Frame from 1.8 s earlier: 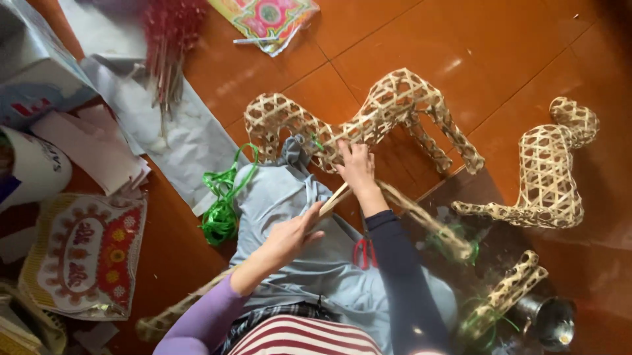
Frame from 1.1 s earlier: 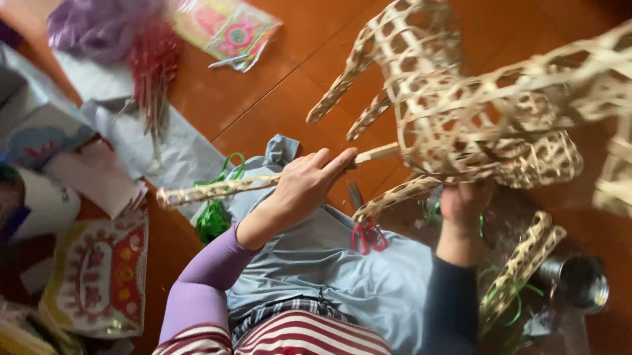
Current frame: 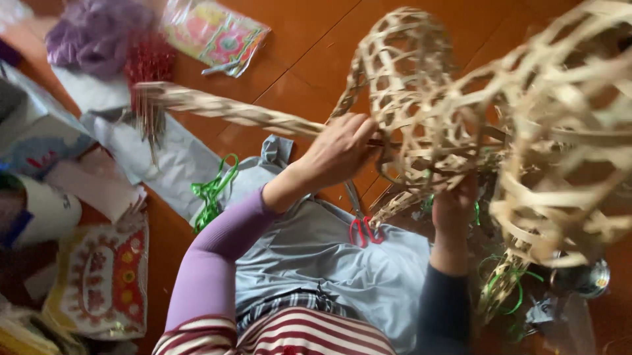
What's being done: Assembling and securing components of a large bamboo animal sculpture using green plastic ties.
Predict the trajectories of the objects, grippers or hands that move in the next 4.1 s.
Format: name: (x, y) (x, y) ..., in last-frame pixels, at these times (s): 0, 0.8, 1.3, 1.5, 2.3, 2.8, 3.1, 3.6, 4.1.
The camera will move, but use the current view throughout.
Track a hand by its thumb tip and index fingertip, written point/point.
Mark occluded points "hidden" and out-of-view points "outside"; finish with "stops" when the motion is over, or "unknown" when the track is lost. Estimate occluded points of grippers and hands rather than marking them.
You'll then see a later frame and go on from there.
large woven bamboo horse frame: (430, 123) (452, 120) (463, 122) (468, 121) (477, 115) (485, 105) (447, 81) (398, 102) (394, 97)
woven bamboo leg tube: (262, 118) (319, 146) (305, 114) (318, 124) (329, 156) (327, 147) (331, 143) (336, 138) (328, 141)
left hand: (382, 150)/(381, 131) (385, 142)/(383, 135) (397, 139)/(382, 120) (399, 143)/(395, 116) (426, 148)/(416, 146) (433, 127)/(420, 132) (388, 81)/(388, 92) (355, 84)/(368, 104) (358, 90)/(362, 106)
right hand: (440, 170)/(455, 151) (476, 173)/(486, 152) (480, 181)/(491, 157) (482, 186)/(502, 161) (486, 174)/(489, 167) (493, 156)/(496, 139) (471, 122)/(480, 112) (425, 119)/(419, 121) (422, 113)/(419, 100)

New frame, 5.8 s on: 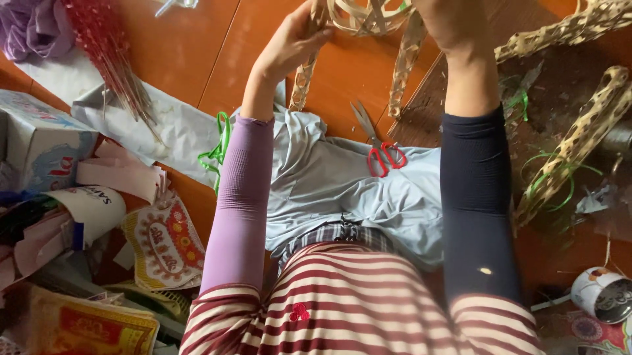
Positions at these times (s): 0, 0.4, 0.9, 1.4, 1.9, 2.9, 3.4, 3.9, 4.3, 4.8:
large woven bamboo horse frame: (367, 12) (373, 6) (369, 5) outside (245, 48) (272, 110) (262, 124) (258, 120) (260, 110) (269, 113)
woven bamboo leg tube: (305, 69) (321, 12) (310, 58) (299, 23) (238, 195) (288, 225) (287, 228) (287, 238) (294, 206) (303, 207)
green plastic tie strip: (517, 102) (517, 102) (517, 102) (517, 102) (517, 102) (517, 102) (359, 136) (347, 161) (361, 162) (370, 133)
left hand: (332, 31)/(333, 19) (335, 14)/(333, 0) outside outside (280, 114)/(285, 113) (336, 155)/(328, 141) (351, 154)/(352, 154) (359, 161)/(358, 159) (305, 132)/(306, 126) (315, 157)/(316, 141)

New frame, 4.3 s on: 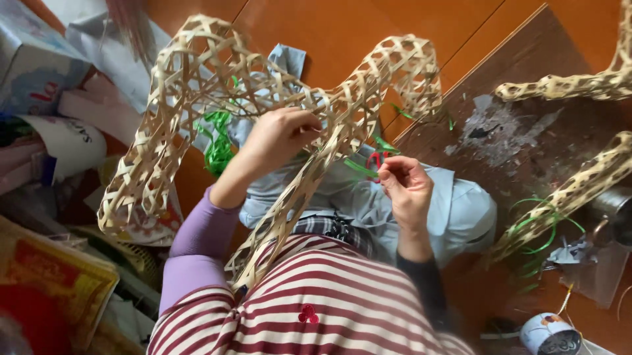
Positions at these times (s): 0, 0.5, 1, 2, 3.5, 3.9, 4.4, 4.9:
large woven bamboo horse frame: (276, 99) (285, 96) (276, 90) (288, 97) (304, 106) (308, 94) (308, 93) (312, 97)
green plastic tie strip: (365, 170) (383, 141) (374, 137) (353, 148) (317, 154) (346, 152) (356, 145) (374, 137)
left hand: (319, 137)/(321, 130) (320, 157)/(327, 139) (318, 148)/(316, 143) (337, 153)/(340, 143) (346, 144)/(343, 152) (351, 143)/(348, 142) (351, 133)/(349, 131) (359, 159)/(359, 150)
right hand: (383, 172)/(389, 162) (356, 156)/(364, 153) (351, 156)/(356, 152) (349, 154)/(347, 142) (363, 147)/(357, 149) (349, 155)/(351, 143) (353, 146)/(355, 136) (394, 144)/(389, 142)

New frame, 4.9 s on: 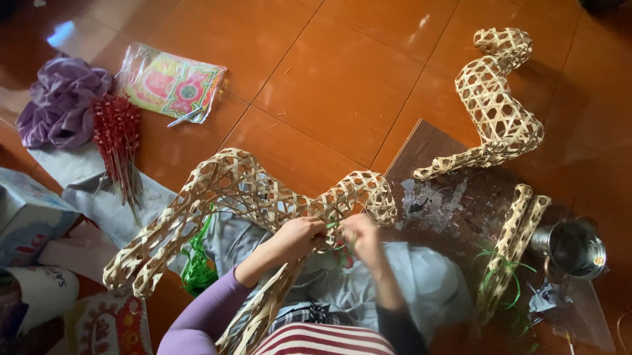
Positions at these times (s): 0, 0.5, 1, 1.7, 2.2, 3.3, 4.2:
woven bamboo leg tube: (272, 301) (274, 296) (271, 307) (278, 306) (281, 304) (288, 294) (277, 316)
red-handled scissors: (355, 245) (355, 245) (355, 245) (355, 245) (355, 245) (367, 286) (466, 286)
green plastic tie strip: (334, 227) hidden hidden (325, 238) (396, 180) (357, 186) (369, 235)
left hand: (323, 243)/(321, 235) (321, 239)/(326, 233) (320, 234)/(327, 222) (313, 241)/(312, 237) (340, 236)/(345, 228) (349, 214)/(347, 211) (353, 245)/(355, 244)
right hand: (347, 225)/(343, 225) (327, 240)/(327, 224) (322, 239)/(324, 236) (340, 233)/(347, 223) (423, 211)/(424, 190) (356, 298)/(367, 277) (463, 294)/(470, 286)

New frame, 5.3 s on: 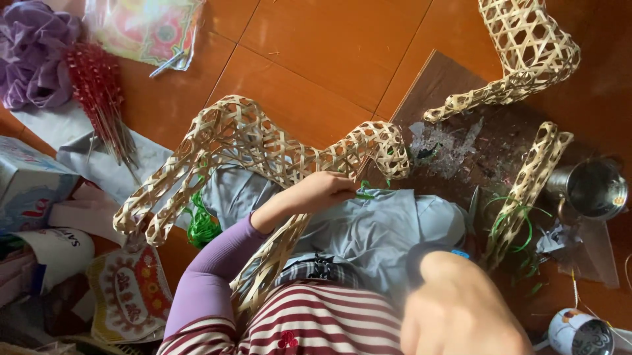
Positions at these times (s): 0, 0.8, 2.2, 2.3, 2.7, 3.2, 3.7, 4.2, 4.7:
large woven bamboo horse frame: (286, 158) (278, 157) (272, 36) (276, 45) (274, 47) (270, 43) (259, 44) (274, 57) (290, 56)
woven bamboo leg tube: (276, 251) (275, 253) (344, 106) (344, 107) (335, 112) (334, 113) (330, 122) (343, 131) (357, 154)
green plastic tie strip: (365, 191) (382, 185) (388, 153) (389, 151) (389, 151) (389, 151) (359, 98) (368, 101) (342, 114)
left hand: (353, 198)/(357, 192) (345, 192)/(345, 188) (319, 70)/(295, 24) (321, 76)/(296, 27) (314, 75)/(278, 26) (320, 45)/(310, 37) (315, 37)/(319, 29) (325, 49)/(330, 41) (330, 58)/(335, 53)
right hand: outside/(489, 343) (354, 199)/(349, 193) (357, 146)/(360, 127) (344, 129)/(352, 103) (325, 112)/(334, 110) (324, 116)/(333, 113) (373, 123)/(370, 106) (358, 85)/(363, 87) (345, 69)/(347, 67)

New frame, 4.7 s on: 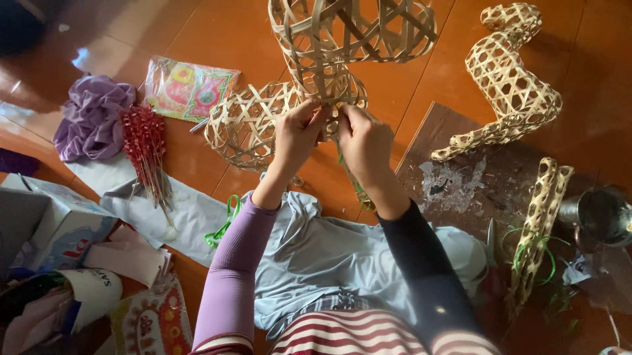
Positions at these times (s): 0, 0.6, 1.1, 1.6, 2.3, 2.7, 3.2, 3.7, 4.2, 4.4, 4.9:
large woven bamboo horse frame: (296, 108) (307, 107) (309, 103) (309, 103) (307, 104) (306, 105) (307, 106) (305, 103) (302, 101) (304, 106) (297, 112)
green plastic tie strip: (339, 148) (357, 160) (355, 165) (351, 163) (354, 166) (355, 172) (355, 170) (349, 165) (349, 161) (348, 127) (347, 118)
left hand: (327, 108)/(331, 105) (322, 112)/(327, 114) (320, 111)/(319, 106) (320, 115)/(325, 121) (322, 119)/(322, 116) (324, 120)/(321, 113) (324, 120)/(328, 111) (324, 119)/(328, 116) (320, 119)/(321, 109) (319, 135)/(320, 126) (343, 130)/(340, 123)
right hand: (339, 115)/(341, 113) (342, 119)/(331, 113) (339, 124)/(329, 117) (340, 126)/(329, 116) (341, 130)/(329, 118) (340, 132)/(329, 120) (344, 129)/(331, 119) (344, 121)/(337, 123) (349, 131)/(344, 117) (356, 127)/(360, 119) (355, 127)/(362, 132)

